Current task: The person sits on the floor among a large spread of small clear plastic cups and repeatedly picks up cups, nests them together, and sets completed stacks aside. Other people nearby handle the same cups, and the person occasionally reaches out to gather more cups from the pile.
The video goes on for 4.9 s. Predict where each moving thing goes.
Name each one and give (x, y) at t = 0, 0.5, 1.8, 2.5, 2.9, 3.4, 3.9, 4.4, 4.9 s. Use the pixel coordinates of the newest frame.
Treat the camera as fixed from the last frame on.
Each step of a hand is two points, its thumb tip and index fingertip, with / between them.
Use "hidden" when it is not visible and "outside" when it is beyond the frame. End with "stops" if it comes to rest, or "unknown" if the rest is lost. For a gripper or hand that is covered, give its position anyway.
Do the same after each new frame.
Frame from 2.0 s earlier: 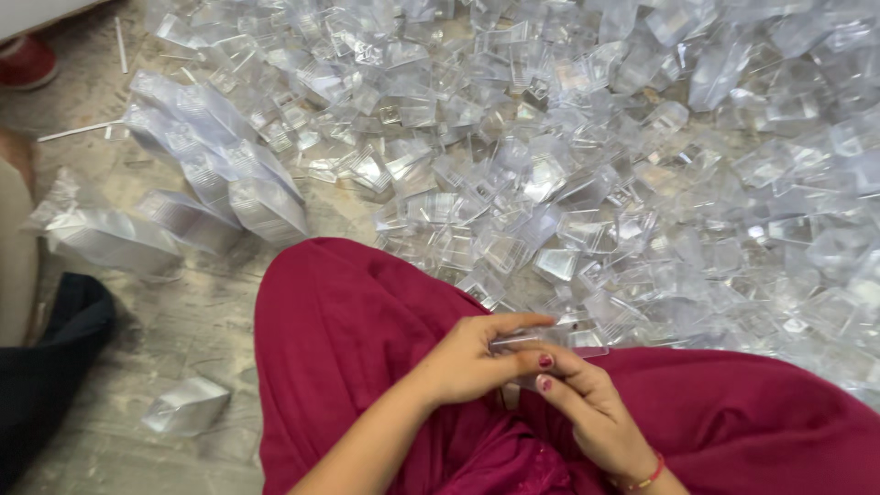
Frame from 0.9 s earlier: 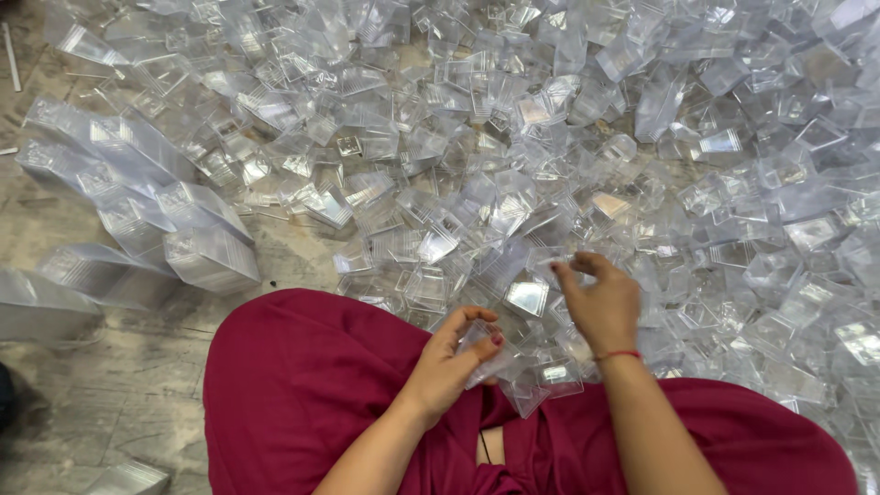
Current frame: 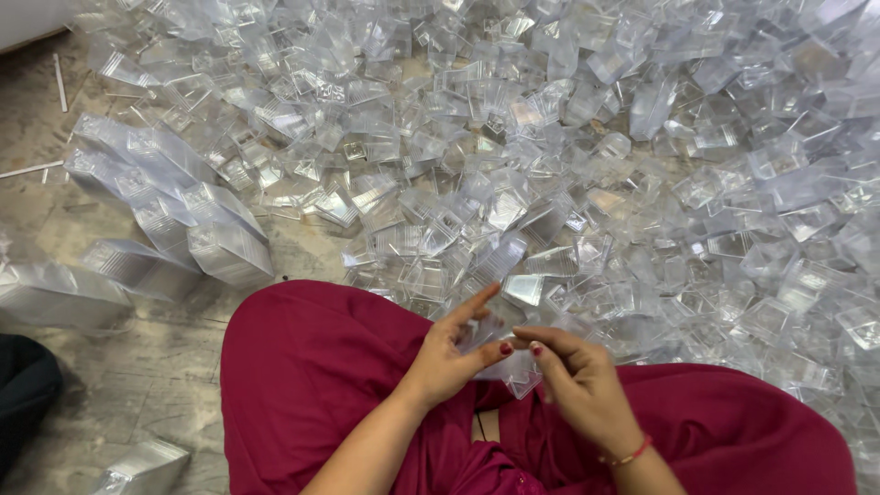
short stack of clear plastic cups: (491, 346) (475, 335) (490, 329) (499, 336) (493, 336) (470, 332) (342, 364) (215, 401) (103, 434)
clear plastic cup: hidden hidden (508, 218) (541, 304) (514, 332) hidden hidden hidden hidden
clear plastic cup: hidden hidden hidden hidden hidden (572, 313) (546, 322) (542, 314) (504, 344)
left hand: (502, 353)/(496, 297) (472, 311)/(479, 294) (489, 308)/(498, 304) (515, 328)/(509, 295) (508, 346)/(502, 299) (453, 307)/(475, 278) (309, 299)/(376, 294) (163, 446)/(139, 434) (330, 319)/(332, 291)
right hand: (551, 344)/(533, 326) (488, 257)/(464, 238) (500, 237)/(511, 252) (576, 321)/(562, 318) (557, 352)/(537, 345) (608, 323)/(596, 321) (592, 322)/(584, 322) (586, 312)/(576, 312) (538, 346)/(521, 342)

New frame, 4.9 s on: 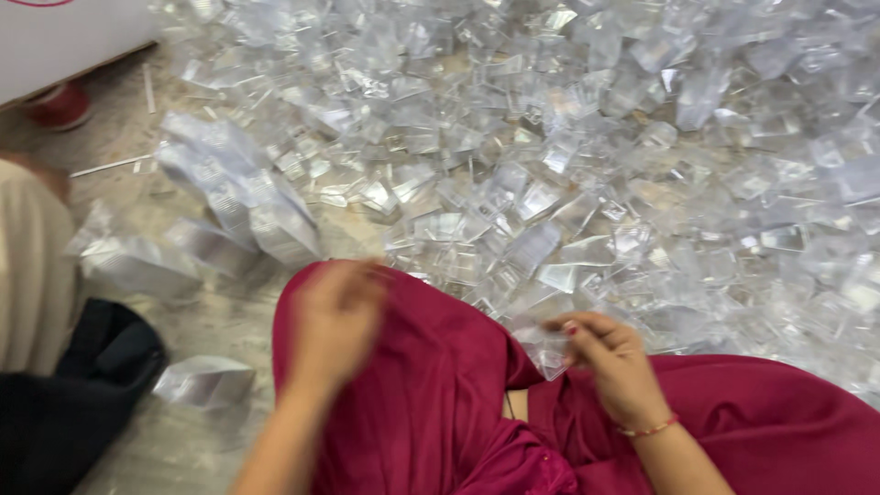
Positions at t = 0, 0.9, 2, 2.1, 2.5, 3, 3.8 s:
clear plastic cup: (539, 327) (506, 309) (508, 313) (507, 315) (516, 325) (484, 309) hidden
clear plastic cup: hidden (593, 211) (554, 322) (552, 323) (529, 323) hidden hidden
nested clear plastic cups: hidden hidden hidden hidden hidden (597, 304) (574, 287)
left hand: (373, 293)/(375, 268) (517, 303)/(522, 278) (527, 328)/(527, 292) (528, 327)/(525, 295) (530, 325)/(526, 304) (482, 282)/(508, 269) (212, 358)/(189, 344)
right hand: (574, 330)/(557, 327) (611, 202)/(607, 191) (582, 329)/(563, 327) (579, 330)/(559, 328) (557, 338)/(540, 335) (623, 306)/(605, 304) (610, 297)/(601, 293)

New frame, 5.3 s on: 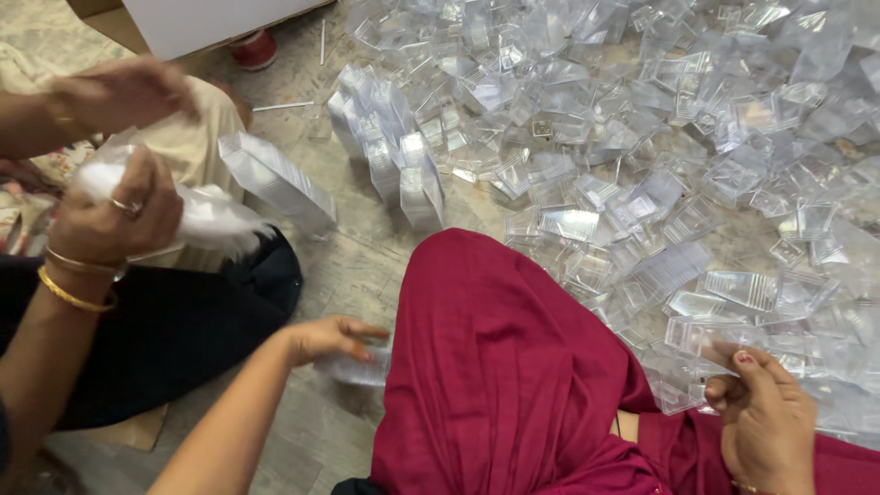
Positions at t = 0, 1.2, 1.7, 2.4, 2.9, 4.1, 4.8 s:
short stack of clear plastic cups: (341, 363) (338, 273) (338, 273) hidden hidden hidden hidden
stack of nested clear plastic cups: (360, 366) (351, 282) (351, 282) (351, 282) (351, 282) hidden hidden
nested clear plastic cups: (698, 340) (642, 331) (605, 342) (599, 332) (611, 351) (610, 328) (649, 378)
small stack of clear ribbed cups: (665, 272) (665, 272) (665, 272) (680, 266) (706, 268) (671, 292) (671, 292)
clear plastic cup: hidden hidden hidden hidden hidden (722, 303) (723, 369)
left hand: (381, 362)/(398, 338) (536, 287)/(536, 249) (617, 315)/(629, 309) (598, 305)/(624, 292) (623, 335)/(639, 316) (618, 317)/(634, 294) (659, 401)/(682, 347)
right hand: (747, 360)/(734, 354) (682, 352)/(653, 342) (711, 358)/(693, 335) (668, 303)/(688, 270) (725, 279)/(723, 263) (720, 331)/(721, 322) (768, 386)/(752, 359)

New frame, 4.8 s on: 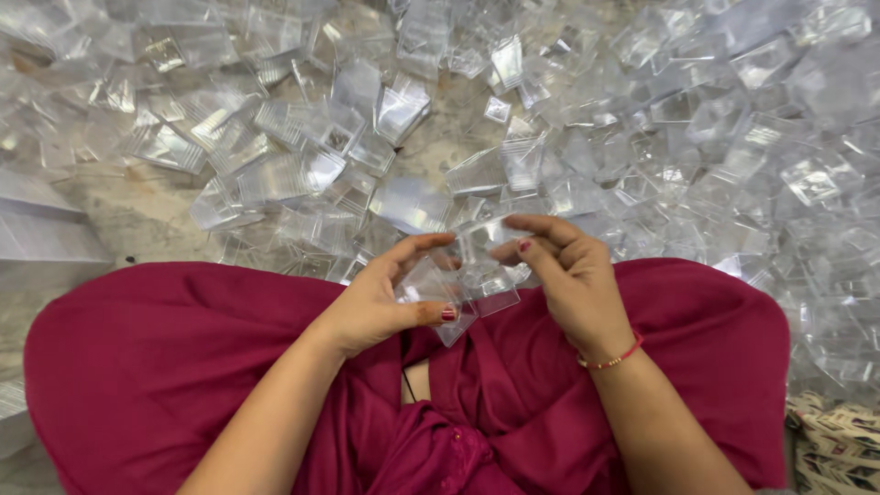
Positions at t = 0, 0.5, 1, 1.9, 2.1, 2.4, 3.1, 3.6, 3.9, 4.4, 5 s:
nested clear plastic cups: (433, 292) (454, 308) (447, 294) (440, 280) (439, 277) (430, 277) (418, 277) (418, 268) (427, 275) (417, 278) (427, 282)
small stack of clear ribbed cups: (411, 205) (411, 205) (411, 205) (411, 205) (411, 205) (411, 205) (418, 189) (411, 191) (411, 191) (416, 192) (471, 257)
clear plastic cup: (490, 245) (454, 300) hidden hidden hidden hidden hidden hidden hidden hidden hidden
clear plastic cup: hidden hidden hidden (496, 222) (476, 226) (434, 270) hidden hidden hidden hidden hidden
left hand: (446, 313)/(452, 240) (469, 346)/(482, 259) (444, 301)/(459, 263) (432, 274)/(451, 228) (441, 281)/(443, 211) (437, 261)/(440, 245) (417, 247)/(429, 229) (422, 236)/(430, 223) (436, 250)/(433, 212) (412, 241)/(432, 231) (444, 270)/(440, 242)
right hand: (524, 243)/(507, 222) (496, 294)/(457, 298) (458, 249)/(454, 221) (545, 209)/(532, 198) (522, 221)/(507, 207) (492, 177)/(491, 169) (463, 193)/(460, 177) (471, 192)/(477, 182) (536, 197)/(524, 192) (442, 184)/(455, 157) (535, 243)/(520, 239)

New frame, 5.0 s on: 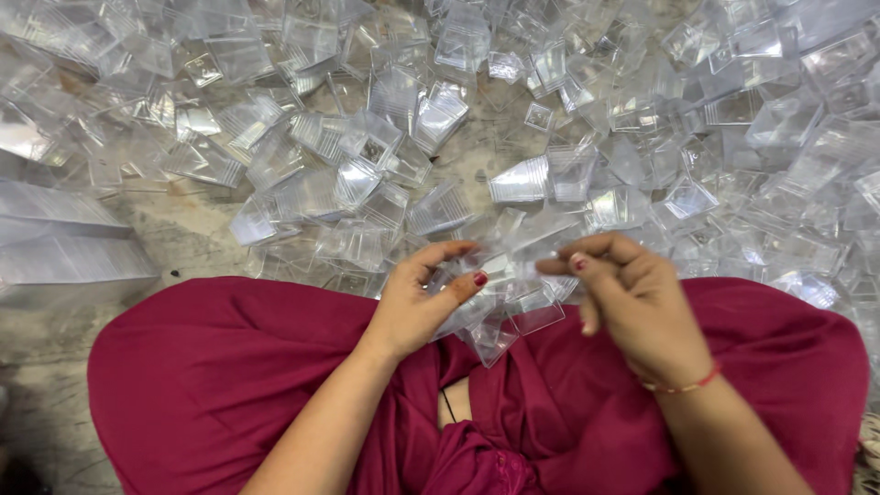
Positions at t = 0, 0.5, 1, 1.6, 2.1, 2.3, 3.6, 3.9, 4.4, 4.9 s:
nested clear plastic cups: (461, 292) (452, 290) (473, 298) (8, 395) (36, 453) (49, 480) stops
small stack of clear ribbed cups: (512, 278) (494, 278) (482, 290) hidden hidden hidden hidden hidden hidden hidden
nested clear plastic cups: hidden hidden hidden (517, 232) (494, 234) (493, 231) (431, 289) (436, 283) stops
left hand: (479, 282)/(474, 251) (479, 289)/(469, 231) (482, 298)/(478, 233) outside (52, 353)/(51, 342) (278, 271)/(251, 236) (458, 300)/(426, 245) (452, 272)/(447, 242) (456, 280)/(462, 244) (458, 278)/(460, 243)
right hand: (576, 257)/(559, 252) (533, 269)/(529, 261) (558, 242)/(520, 241) (546, 216)/(534, 209) (535, 223)/(524, 215) (531, 218)/(523, 210) (462, 304)/(443, 295) (499, 251)/(483, 253) (498, 271)/(479, 262) (505, 269)/(480, 257)

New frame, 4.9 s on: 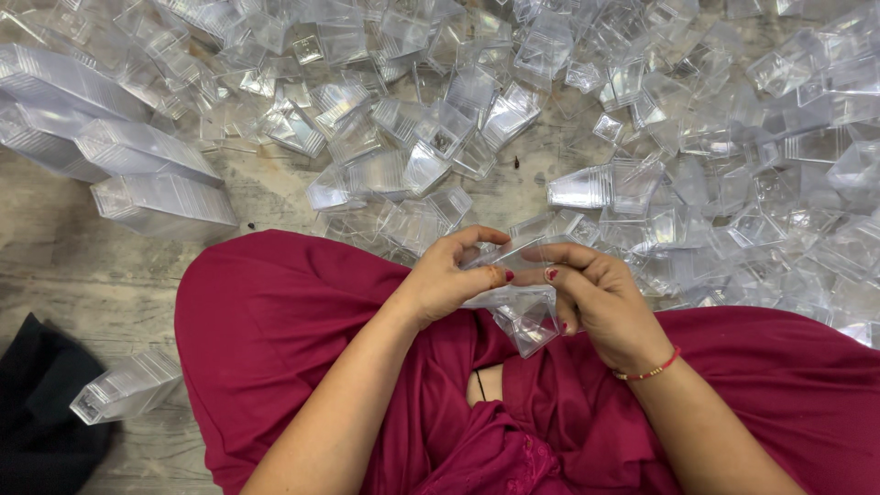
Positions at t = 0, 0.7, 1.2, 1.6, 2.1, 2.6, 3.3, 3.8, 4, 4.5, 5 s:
nested clear plastic cups: (487, 276) (489, 274) (499, 276) (487, 293) (493, 282) (478, 280) (502, 288) (491, 276) (492, 265) (491, 263) (498, 255)
clear plastic cup: hidden hidden hidden hidden hidden (696, 193) (519, 279) hidden hidden hidden hidden
clear plastic cup: hidden hidden hidden hidden hidden hidden hidden (638, 200) (636, 187) (587, 216) (598, 194)
left hand: (503, 275)/(509, 243) (508, 273)/(509, 242) (516, 269)/(520, 226) (494, 256)/(508, 249) (499, 243)/(515, 232) (478, 241)/(506, 229) (512, 275)/(527, 245) (498, 262)/(504, 214) (504, 262)/(502, 210) (503, 263)/(502, 212) (499, 274)/(500, 205)
right hand: (551, 273)/(527, 259) (554, 269)/(543, 262) (543, 276)/(524, 270) (640, 219)/(641, 209) (638, 213)/(634, 207) (675, 214)/(701, 192) (544, 278)/(523, 279) (629, 210)/(660, 180) (639, 192)/(650, 192) (616, 210)/(610, 209) (636, 202)/(643, 196)

